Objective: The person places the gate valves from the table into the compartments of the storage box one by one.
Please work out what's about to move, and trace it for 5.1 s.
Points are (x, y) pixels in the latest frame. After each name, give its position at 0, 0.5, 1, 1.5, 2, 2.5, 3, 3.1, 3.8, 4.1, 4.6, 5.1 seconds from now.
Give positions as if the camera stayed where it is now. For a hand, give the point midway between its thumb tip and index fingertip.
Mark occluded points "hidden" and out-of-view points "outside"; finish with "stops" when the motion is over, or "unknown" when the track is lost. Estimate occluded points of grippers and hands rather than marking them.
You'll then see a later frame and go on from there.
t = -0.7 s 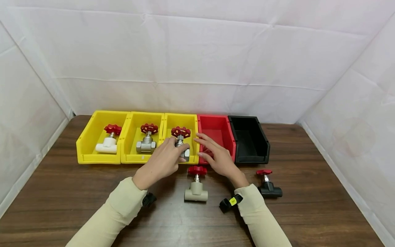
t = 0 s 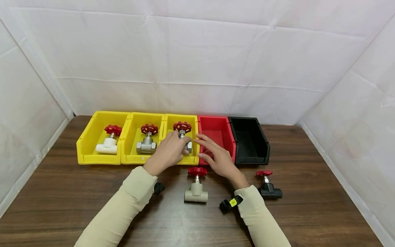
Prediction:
left hand: (191, 145) (192, 144) (191, 145) (190, 145) (190, 141) (178, 141) (169, 145) stops
right hand: (199, 147) (198, 147) (198, 147) (198, 147) (199, 147) (198, 147) (198, 147) (198, 147) (200, 150) (198, 153) (199, 168) (196, 184)

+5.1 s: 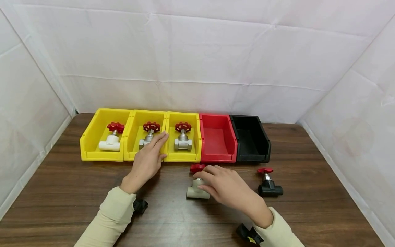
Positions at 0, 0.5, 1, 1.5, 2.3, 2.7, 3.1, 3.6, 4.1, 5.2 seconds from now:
beige plastic gate valve with red handwheel: (198, 183) (198, 183) (198, 183) (198, 183) (197, 183) (198, 180) (202, 168) (206, 159) (208, 150) (218, 137)
right hand: (198, 181) (197, 185) (193, 190) (193, 191) (192, 189) (193, 187) (197, 177) (202, 168) (204, 159) (213, 146)

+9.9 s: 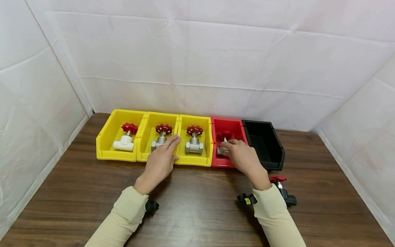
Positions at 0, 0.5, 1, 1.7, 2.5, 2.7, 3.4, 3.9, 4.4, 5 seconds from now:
right hand: (222, 150) (224, 152) (235, 160) (260, 170) (277, 183) (275, 186) (271, 195) stops

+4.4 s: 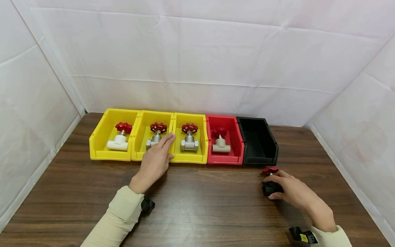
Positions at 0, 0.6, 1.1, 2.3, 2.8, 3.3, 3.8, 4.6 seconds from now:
black gate valve with red handle: (273, 184) (272, 184) (272, 184) (270, 169) (267, 155) (263, 145) (257, 143) (254, 145)
right hand: (264, 186) (264, 188) (264, 188) (263, 175) (261, 162) (257, 152) (252, 148) (250, 148)

